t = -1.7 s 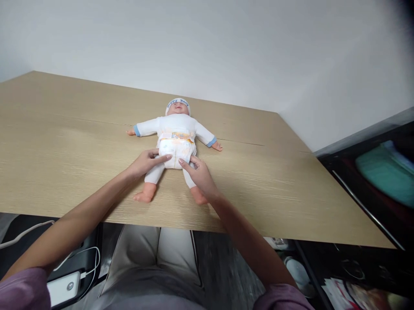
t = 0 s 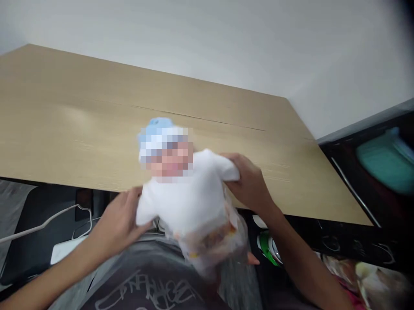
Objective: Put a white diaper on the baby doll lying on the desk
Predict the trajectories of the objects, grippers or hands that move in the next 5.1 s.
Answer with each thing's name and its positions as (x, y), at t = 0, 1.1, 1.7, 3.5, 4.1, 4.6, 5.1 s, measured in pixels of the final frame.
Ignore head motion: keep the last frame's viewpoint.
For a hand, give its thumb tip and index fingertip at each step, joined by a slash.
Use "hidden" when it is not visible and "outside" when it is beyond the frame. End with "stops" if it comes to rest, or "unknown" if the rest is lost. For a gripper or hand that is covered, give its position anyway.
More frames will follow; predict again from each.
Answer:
baby doll in white outfit: (193, 202) (163, 259) (159, 264) (143, 286) (151, 278) stops
white diaper with orange print: (213, 242) (186, 268) (182, 273) hidden hidden hidden (176, 227)
left hand: (151, 218)/(147, 195) (174, 267)/(178, 248) (177, 269)/(176, 263) (185, 293)/(192, 265) (184, 296)/(191, 278) (184, 295)/(191, 275) (186, 303)/(189, 279)
right hand: (220, 173)/(214, 162) (188, 235)/(185, 236) (178, 237)/(171, 230) unknown

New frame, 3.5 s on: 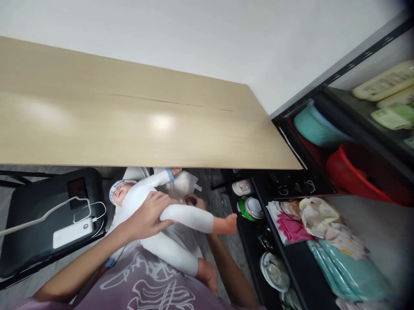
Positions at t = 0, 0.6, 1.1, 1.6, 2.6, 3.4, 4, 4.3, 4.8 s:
baby doll in white outfit: (146, 214) (152, 217) (151, 216) (153, 216) (149, 224) (175, 174) (164, 128) (162, 118) (160, 103)
left hand: (178, 222)/(182, 206) (179, 231)/(183, 220) (179, 231)/(183, 217) (181, 237)/(182, 222) (123, 240)/(116, 228) (144, 165)/(140, 150) (141, 121)/(129, 118) (140, 109)/(129, 106) (138, 99)/(130, 90)

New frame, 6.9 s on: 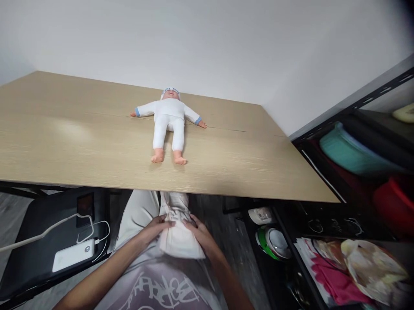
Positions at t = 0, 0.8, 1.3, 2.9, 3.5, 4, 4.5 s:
baby doll in white outfit: (170, 114) (170, 114) (170, 114) (167, 105) (163, 97) (166, 97) (169, 110)
white diaper with orange print: (178, 229) (167, 218) (165, 220) (170, 195) (168, 149) (169, 146) (170, 142)
left hand: (178, 225)/(177, 224) (161, 222)/(156, 209) unknown
right hand: (183, 226)/(185, 218) (174, 223)/(181, 203) (162, 201)/(165, 179) (155, 175)/(155, 158) (159, 131)/(159, 123) unknown

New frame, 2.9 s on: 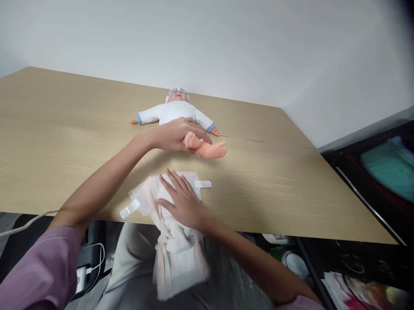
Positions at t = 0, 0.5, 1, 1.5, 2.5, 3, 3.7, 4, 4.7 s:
baby doll in white outfit: (177, 118) (174, 109) (176, 109) (178, 122) (176, 129) stops
white diaper with orange print: (176, 231) (174, 163) (175, 162) (177, 161) (177, 155) (177, 127) (176, 143) (176, 148) (175, 148)
left hand: (198, 150)/(210, 149) (201, 126)/(208, 112) (197, 137)/(201, 121) (167, 162)/(176, 153) (166, 165)/(164, 162) (171, 106)/(163, 113) (165, 117)/(162, 121) (192, 131)/(190, 127) (194, 145)/(194, 131)
right hand: (157, 201)/(158, 177) (163, 140)/(164, 130) unknown

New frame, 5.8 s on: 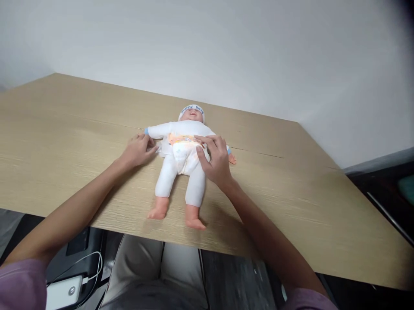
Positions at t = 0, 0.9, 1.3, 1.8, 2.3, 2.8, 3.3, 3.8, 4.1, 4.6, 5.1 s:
left hand: (158, 147)/(153, 145) (163, 137)/(155, 143) (177, 136)/(171, 141) (183, 139)/(175, 142) (185, 144)/(180, 141) (185, 136)/(178, 138) (183, 172)/(178, 178) (183, 170)/(173, 171) (180, 169)/(177, 167) (181, 169)/(173, 164) (181, 168)/(173, 158)
right hand: (198, 147)/(193, 137) (170, 144)/(171, 152) (170, 146)/(168, 116) (183, 142)/(180, 124) (189, 130)/(196, 143) (188, 138)/(195, 137) (188, 194)/(189, 197) (188, 176)/(189, 172) (188, 175)/(187, 172) (187, 175)/(192, 169) (193, 170)/(197, 170)

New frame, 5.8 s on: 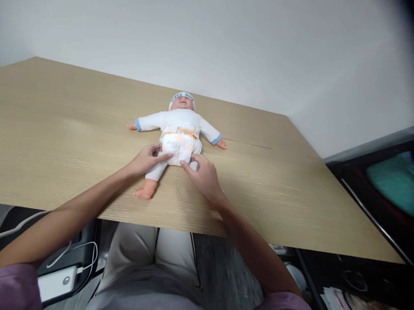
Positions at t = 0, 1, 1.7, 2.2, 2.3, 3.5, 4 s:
baby doll in white outfit: (180, 128) (180, 128) (182, 129) (197, 209) (197, 286) (159, 291) (159, 287)
white diaper with orange print: (179, 147) (179, 147) (181, 148) (225, 255) outside outside outside
left hand: (176, 154)/(173, 154) (171, 155)/(169, 152) (161, 127)/(156, 119) (152, 235)/(143, 214) outside/(133, 296) outside unknown
right hand: (182, 161)/(186, 164) (190, 165)/(190, 161) (202, 135)/(210, 128) (222, 188)/(217, 173) (227, 233)/(218, 209) (192, 278)/(188, 275) (192, 276)/(188, 271)

